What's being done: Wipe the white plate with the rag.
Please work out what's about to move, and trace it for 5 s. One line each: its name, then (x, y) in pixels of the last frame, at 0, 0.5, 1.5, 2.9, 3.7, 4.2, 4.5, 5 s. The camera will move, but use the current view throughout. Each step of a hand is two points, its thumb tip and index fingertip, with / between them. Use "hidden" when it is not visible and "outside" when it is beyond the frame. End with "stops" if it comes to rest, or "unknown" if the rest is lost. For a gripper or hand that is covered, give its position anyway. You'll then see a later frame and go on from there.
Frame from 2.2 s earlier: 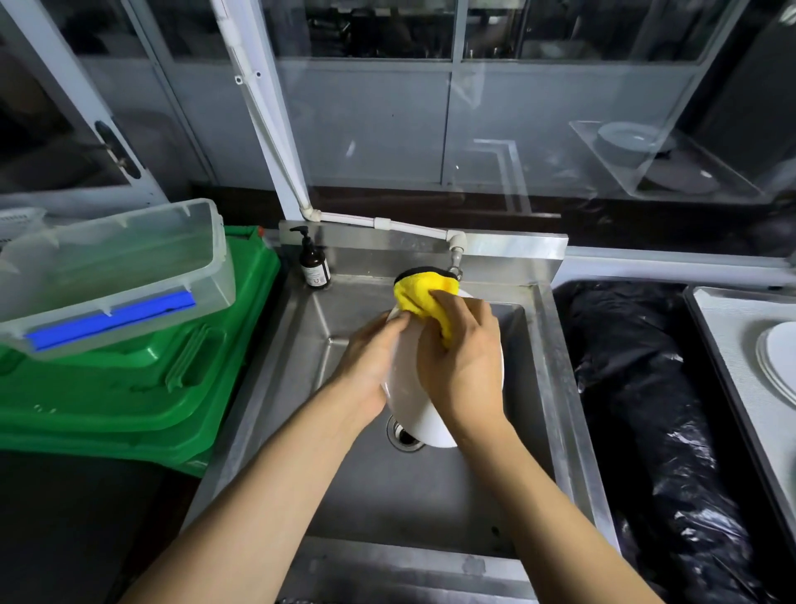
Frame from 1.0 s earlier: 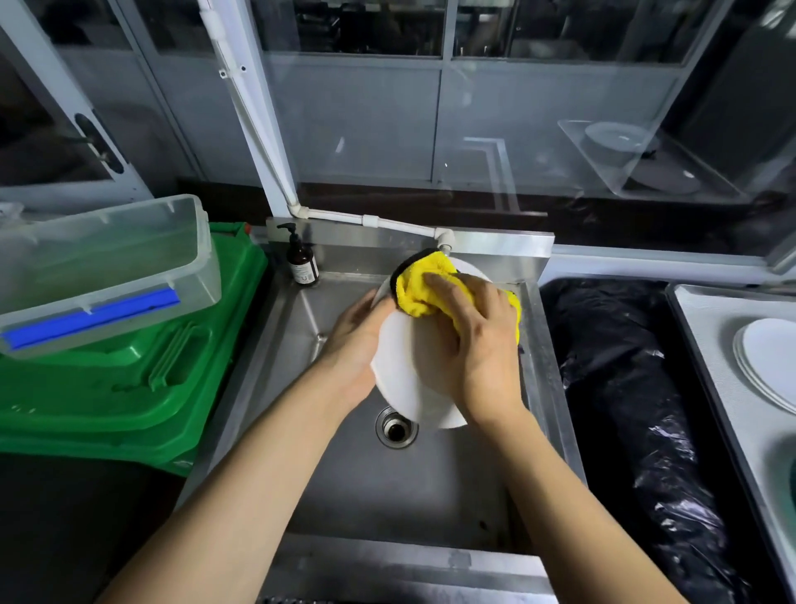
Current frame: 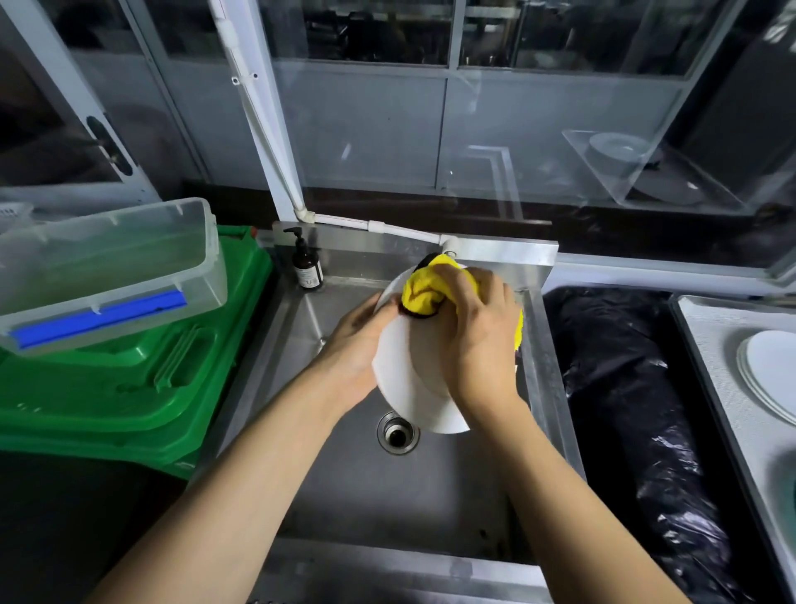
white plate: (438, 349) (434, 343) (390, 284) (424, 322) (414, 328) (429, 316) (436, 338) (471, 388)
yellow rag with black trim: (448, 291) (461, 274) (435, 346) (427, 292) (472, 306) (407, 402) (411, 433) (553, 475)
left hand: (402, 302)/(415, 290) (381, 292)/(387, 285) (333, 259)/(343, 250) (385, 276)/(397, 274) (369, 288)/(381, 285) (384, 283)/(387, 281) (399, 305)/(402, 301) (438, 349)/(440, 345)
right hand: (453, 309)/(438, 273) (488, 287)/(467, 257) (442, 358)/(438, 332) (415, 317)/(409, 276) (488, 317)/(474, 286) (418, 410)/(403, 412) (447, 463)/(439, 427) (557, 504)/(554, 477)

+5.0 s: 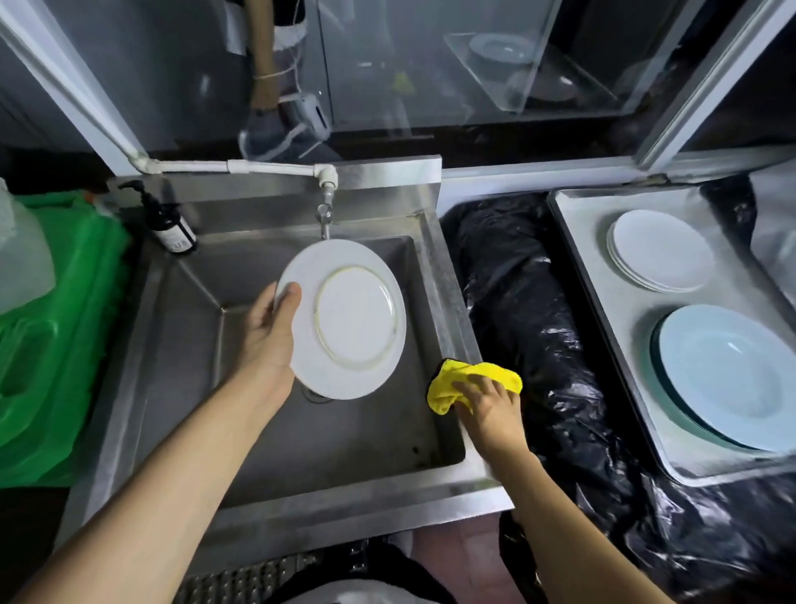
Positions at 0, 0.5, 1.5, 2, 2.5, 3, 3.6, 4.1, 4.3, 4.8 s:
white plate: (341, 319) (371, 316) (390, 327) (424, 316) (532, 284) (632, 268) (674, 249) (669, 245) stops
yellow rag with black trim: (468, 384) (460, 389) (474, 400) stops
left hand: (295, 285)/(300, 280) (357, 290)/(366, 298) (350, 323)/(355, 306) (360, 290)/(363, 269) (485, 254)/(490, 239) (601, 237)/(600, 227) (649, 222)/(655, 218) (656, 226)/(646, 226) (653, 232)/(635, 228) (652, 240)/(651, 228)
right hand: (461, 408)/(455, 385) (452, 373)/(449, 354) (459, 327)/(454, 328) (501, 308)/(491, 307) (620, 284)/(604, 290) (713, 266)/(696, 266) (739, 255)/(725, 254) (726, 249)/(728, 255) (724, 251)/(723, 257) (717, 242)/(707, 233)

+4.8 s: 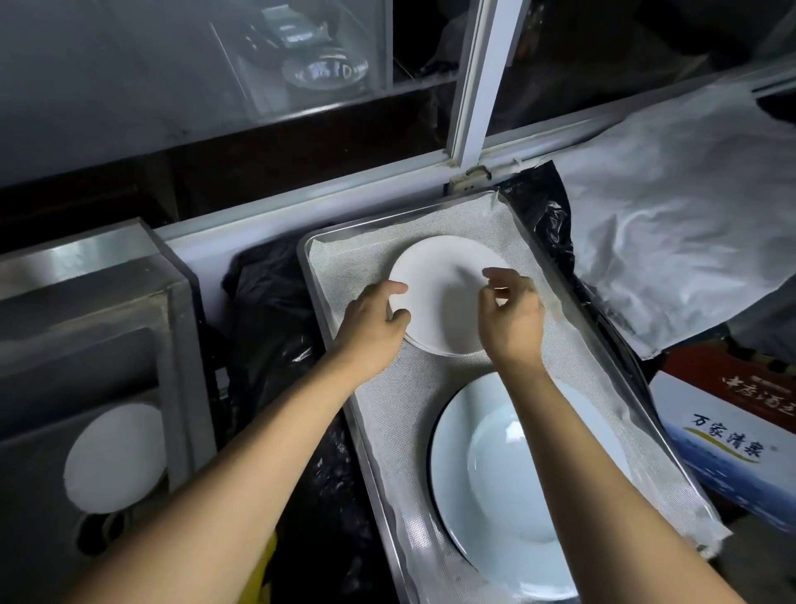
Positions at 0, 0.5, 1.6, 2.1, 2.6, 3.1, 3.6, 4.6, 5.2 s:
white plate: (116, 457) (116, 457) (116, 457) (116, 457) (116, 457) (120, 457) (132, 452) (40, 586) outside
left hand: (400, 313)/(405, 288) (320, 369)/(339, 342) outside outside outside (34, 512)/(37, 487) (51, 503)/(64, 477) outside outside
right hand: (492, 291)/(483, 276) (399, 337)/(385, 313) outside outside (76, 503)/(69, 491) (155, 450)/(164, 434) (167, 445)/(169, 432) (65, 569)/(66, 544) outside/(56, 594)

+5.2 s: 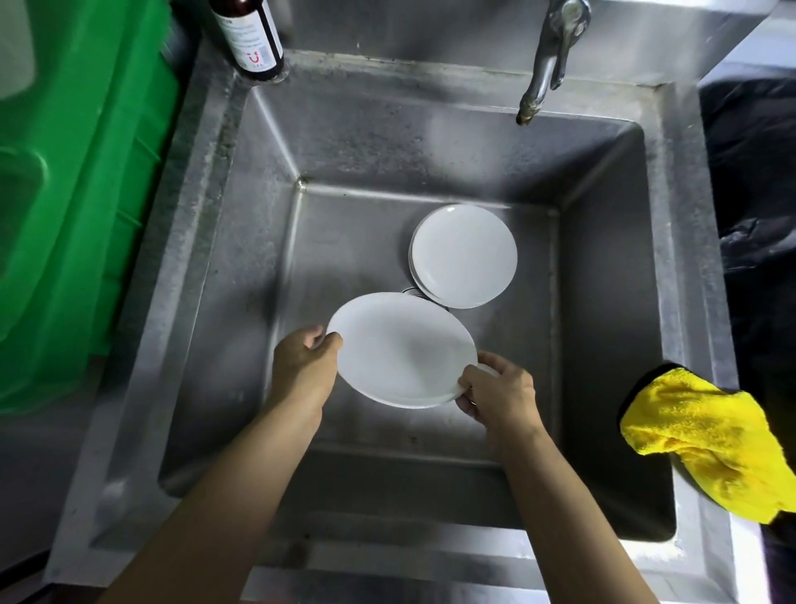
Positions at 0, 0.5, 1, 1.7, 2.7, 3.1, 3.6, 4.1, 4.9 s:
yellow rag with black trim: (709, 438) (709, 438) (709, 438) (696, 423) (748, 199) (772, 121) (667, 89) (596, 127) (719, 27)
white plate: (402, 350) (395, 345) (459, 349) (659, 427) hidden hidden hidden hidden hidden
left hand: (335, 338)/(328, 326) (319, 320)/(328, 312) (366, 279)/(384, 291) (452, 256)/(479, 292) (528, 125)/(525, 153) (528, 29)/(515, 95) (455, 49)/(491, 113) (397, 57)/(445, 152) outside/(381, 62)
right hand: (467, 382)/(467, 359) (442, 402)/(463, 377) (509, 380)/(516, 354) (651, 445)/(710, 403) (712, 264)/outside (631, 279)/(703, 88) (569, 178)/outside (511, 236)/(558, 68) (649, 134)/outside

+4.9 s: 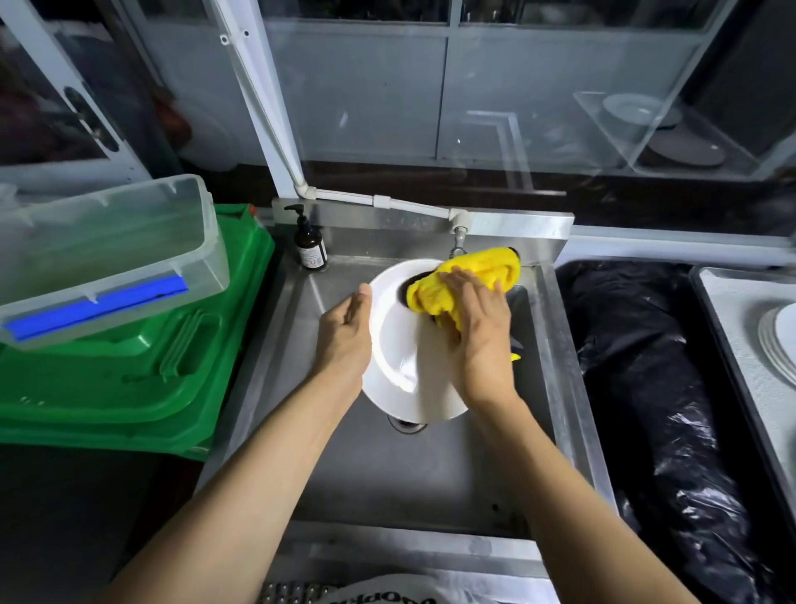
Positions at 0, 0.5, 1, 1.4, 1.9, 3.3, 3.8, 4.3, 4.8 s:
yellow rag with black trim: (464, 286) (435, 360) (430, 373) (480, 290) (403, 316) (416, 354) (426, 341) (472, 385) (486, 390)
white plate: (428, 341) (413, 321) (411, 326) (432, 343) (423, 324) (411, 299) (403, 295) (421, 317) (427, 317)
left hand: (363, 282)/(375, 310) (352, 272)/(366, 293) (347, 277)/(362, 296) (373, 287)/(382, 324) (355, 279)/(373, 299) (343, 258)/(358, 267) (355, 256)/(370, 271) (360, 285)/(367, 303) (363, 282)/(376, 287)
right hand: (447, 313)/(448, 277) (417, 389)/(420, 353) (419, 405)/(421, 369) (471, 305)/(476, 273) (379, 348)/(382, 313) (389, 390)/(407, 348) (423, 358)/(427, 328) (457, 345)/(464, 322) (474, 344)/(476, 330)

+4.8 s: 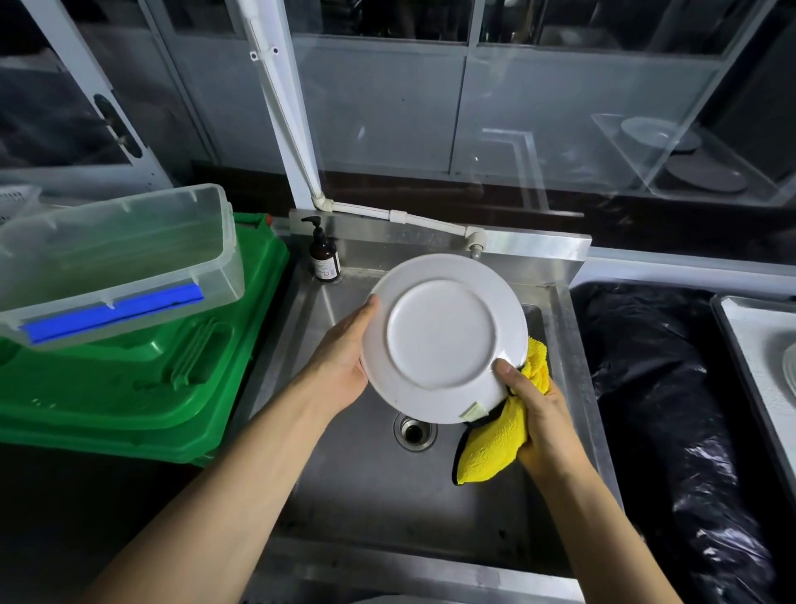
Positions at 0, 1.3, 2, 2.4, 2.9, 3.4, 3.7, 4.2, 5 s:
yellow rag with black trim: (505, 418) (470, 304) (464, 308) (427, 359) (479, 388) (507, 293) (466, 283) (454, 310) (454, 263)
white plate: (444, 339) (434, 360) (436, 353) (437, 321) (426, 320) (429, 323) (428, 342) stops
left hand: (381, 300)/(393, 305) (418, 293)/(420, 318) (416, 283)/(426, 300) (398, 273)/(402, 281) (385, 262)/(390, 270) (390, 258)/(395, 264) (401, 274)/(398, 281) stops
right hand: (493, 369)/(494, 353) (452, 332)/(455, 285) (441, 335)/(442, 301) (402, 400)/(399, 361) (485, 394)/(493, 363) (503, 312)/(508, 280) (444, 319)/(442, 276) (435, 343)/(434, 299) (476, 289)/(453, 251)

